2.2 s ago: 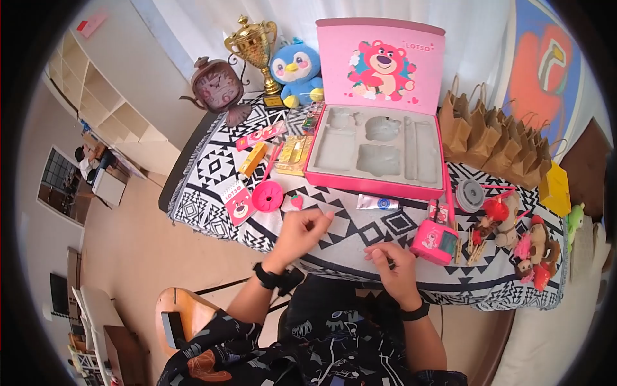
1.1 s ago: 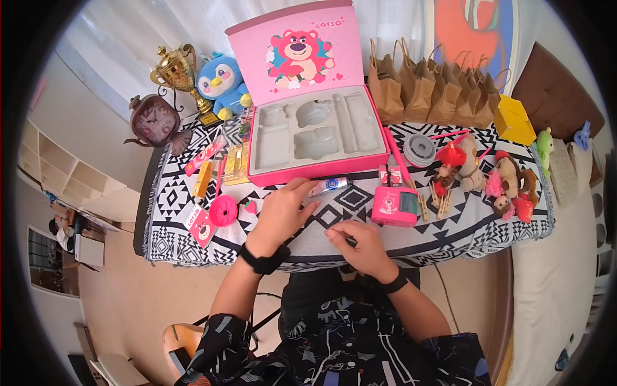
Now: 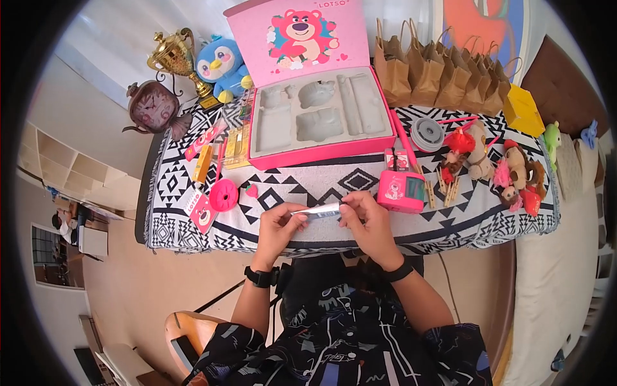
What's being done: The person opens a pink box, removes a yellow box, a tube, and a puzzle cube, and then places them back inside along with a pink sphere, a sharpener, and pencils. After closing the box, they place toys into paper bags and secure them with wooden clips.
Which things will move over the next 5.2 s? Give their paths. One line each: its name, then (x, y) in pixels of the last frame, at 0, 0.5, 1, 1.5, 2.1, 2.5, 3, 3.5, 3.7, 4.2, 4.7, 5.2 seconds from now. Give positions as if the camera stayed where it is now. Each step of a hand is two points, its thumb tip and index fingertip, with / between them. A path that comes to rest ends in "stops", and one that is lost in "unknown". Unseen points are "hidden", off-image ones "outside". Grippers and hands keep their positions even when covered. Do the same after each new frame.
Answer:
silver hand cream tube: (320, 211) (318, 207) (313, 207) (311, 219) (322, 206) (322, 207) (323, 205) (326, 191) (334, 194) (326, 205) (340, 199) (341, 200)
small yellow carton: (203, 164) (203, 164) (203, 164) (203, 162) (280, 207) (290, 208) (301, 209) (300, 219) (283, 205) (281, 204) (285, 208) (302, 204)
left hand: (305, 215)/(307, 211) (296, 215)/(297, 206) (283, 211)/(285, 200) (201, 175)/(191, 174) (263, 224)/(261, 211) (292, 230)/(280, 200) (279, 215)/(298, 188) (290, 229)/(288, 207) (283, 219)/(272, 202) (281, 219)/(268, 202) (282, 216)/(270, 200) (297, 213)/(287, 192)
right hand: (341, 209)/(345, 204) (339, 212)/(341, 203) (338, 211)/(339, 201) (335, 218)/(335, 208) (345, 207)/(343, 197) (344, 209)/(342, 198) (324, 227)/(323, 199) (324, 225)/(324, 211) (335, 211)/(343, 188) (335, 212)/(336, 204) (357, 202)/(357, 197) (357, 200)/(353, 198)

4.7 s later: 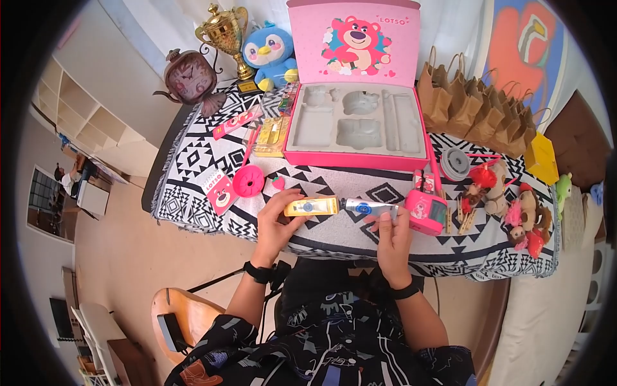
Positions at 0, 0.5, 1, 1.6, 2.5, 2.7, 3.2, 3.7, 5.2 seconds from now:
silver hand cream tube: (368, 208) (370, 209) (372, 208) (392, 186) hidden hidden hidden hidden hidden
small yellow carton: (311, 207) (329, 205) (336, 208) (342, 192) (320, 191) (318, 190) (314, 182) (246, 111) (276, 99)
left hand: (307, 214)/(300, 195) (322, 214)/(317, 192) (324, 218)/(320, 194) (323, 203)/(318, 176) (295, 203)/(274, 160) (291, 195)/(283, 159) (296, 203)/(287, 171) (246, 133)/(232, 122) (273, 90)/(265, 88)
right hand: (385, 214)/(385, 210) (385, 213)/(381, 210) (381, 215)/(389, 206) (393, 198)/(401, 186) (364, 207)/(362, 190) (366, 202)/(361, 191) (357, 163)/(351, 161) (302, 178)/(297, 194) (299, 200)/(296, 207)

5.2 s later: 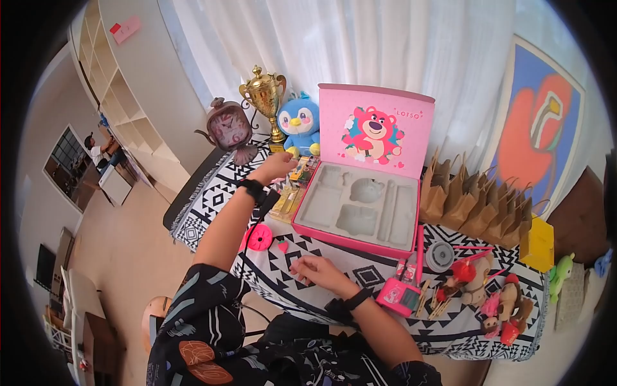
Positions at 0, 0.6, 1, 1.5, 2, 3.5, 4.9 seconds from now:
pink boxy pencil sharpener: (399, 297) (399, 297) (387, 294) (398, 296) (391, 296) (371, 300) (371, 300)
small pink stationery pack: (406, 270) (406, 270) (406, 270) (406, 270) (406, 270) (350, 240) (328, 176)
left hand: (295, 163)/(291, 158) (261, 241)/(241, 222) (272, 245)/(257, 226) (271, 244)/(258, 227) (271, 248)/(256, 229) (329, 245)/(331, 224) (329, 223)/(328, 206)
right hand: (294, 265)/(292, 270) (297, 263)/(296, 269) (364, 290)/(370, 275) (386, 311)/(404, 275) (383, 308)/(401, 280) (332, 264)/(327, 227) (325, 188)/(327, 177)

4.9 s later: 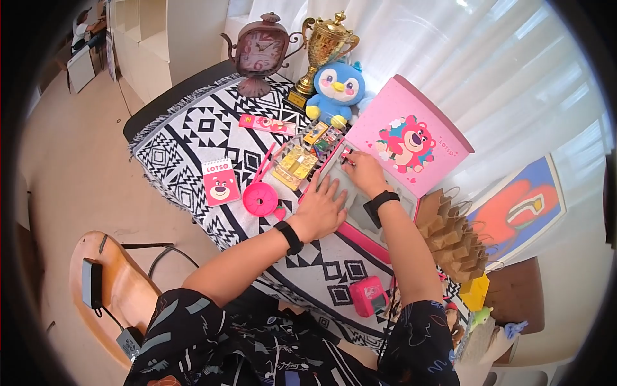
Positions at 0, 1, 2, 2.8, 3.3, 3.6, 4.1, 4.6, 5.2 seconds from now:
pink boxy pencil sharpener: (368, 296) (364, 293) (378, 295) (378, 295) (378, 295) (378, 295) (378, 295) (376, 296) (398, 316)
pink strawberry eraser: (281, 213) (281, 213) (341, 220) (359, 162) (358, 164) (361, 166) (367, 171) stops
pink Lotso notepad: (221, 182) (221, 182) (221, 182) (221, 182) (221, 182) (221, 182) (221, 182) (223, 186) (260, 190)
left hand: (345, 209)/(345, 190) (288, 187)/(283, 180) (346, 236)/(365, 211) (365, 214)/(364, 184) (371, 174)/(362, 169) (355, 178)/(363, 168) (376, 159)/(377, 139) (223, 211)/(226, 166) (249, 215)/(274, 155)
right hand: (343, 169)/(348, 158) (352, 283)/(362, 272) (369, 238)/(363, 232) (365, 162)/(368, 159) (360, 166)/(363, 161) (362, 166)/(365, 163) (378, 174)/(377, 169) (360, 313)/(375, 289) (378, 262)/(378, 238)

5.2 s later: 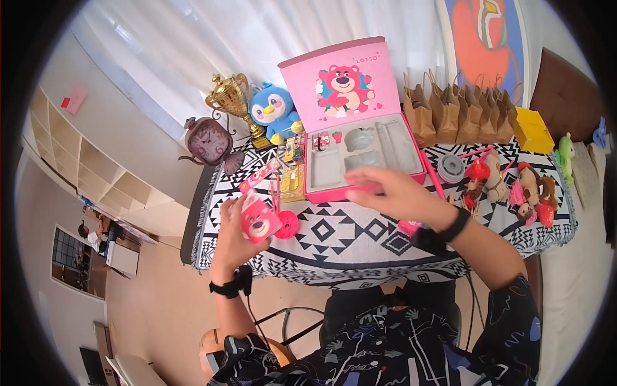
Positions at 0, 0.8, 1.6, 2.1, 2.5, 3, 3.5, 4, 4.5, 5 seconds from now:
pink Lotso notepad: (257, 220) (327, 159) (325, 164) stops
pink round mini vacuum base: (285, 225) (285, 225) (285, 225) (285, 225) (285, 225) (289, 223) (289, 223) (283, 196) (345, 97) (354, 98)
pink and gray mini vacuum dome: (450, 168) (450, 168) (450, 168) (450, 168) (450, 168) (450, 168) (450, 167) (444, 122) (385, 88) (381, 101)
left hand: (266, 240)/(245, 195) (325, 183)/(319, 157) (326, 187)/(323, 175) (325, 187)/(326, 177) (288, 204)/(284, 184) (299, 234)/(286, 219) (296, 229)/(274, 215) (291, 209)/(273, 184) (372, 114)/(341, 73) (374, 115)/(352, 76)
right hand: (350, 197)/(348, 178) (323, 162)/(335, 160) (336, 174)/(343, 168) (333, 179)/(337, 176) (397, 180)/(395, 164) (417, 245)/(421, 217) (454, 173)/(456, 147) (444, 128)/(437, 109) (400, 74)/(377, 71) (372, 113)/(368, 77)

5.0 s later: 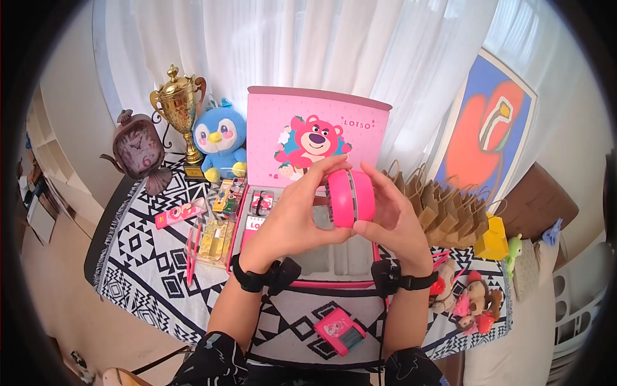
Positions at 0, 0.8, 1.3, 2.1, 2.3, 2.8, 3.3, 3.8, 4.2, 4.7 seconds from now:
pink round mini vacuum base: (340, 199) (347, 217) (340, 218) (349, 228) (350, 230) (348, 235) (346, 230) (348, 232) (354, 237) (350, 238)
pink and gray mini vacuum dome: (363, 197) (372, 216) (367, 218) (378, 227) (381, 225) (379, 230) (378, 231) (380, 232) (383, 236) (380, 237)
left hand: (355, 227)/(347, 159) (350, 247)/(357, 171) (347, 230)/(343, 174) (353, 266)/(360, 182) (356, 263)/(364, 186) (354, 271)/(363, 185) (357, 264)/(358, 182) (358, 267)/(363, 188) (359, 271)/(367, 191) (355, 276)/(364, 186)
right hand: (355, 225)/(363, 163) (357, 253)/(375, 177) (348, 254)/(372, 184) (401, 205)/(368, 209) (405, 203)/(366, 207) (389, 221)/(372, 220) (388, 242)/(380, 189) (408, 224)/(386, 189) (386, 226)/(379, 193) (388, 231)/(371, 206)

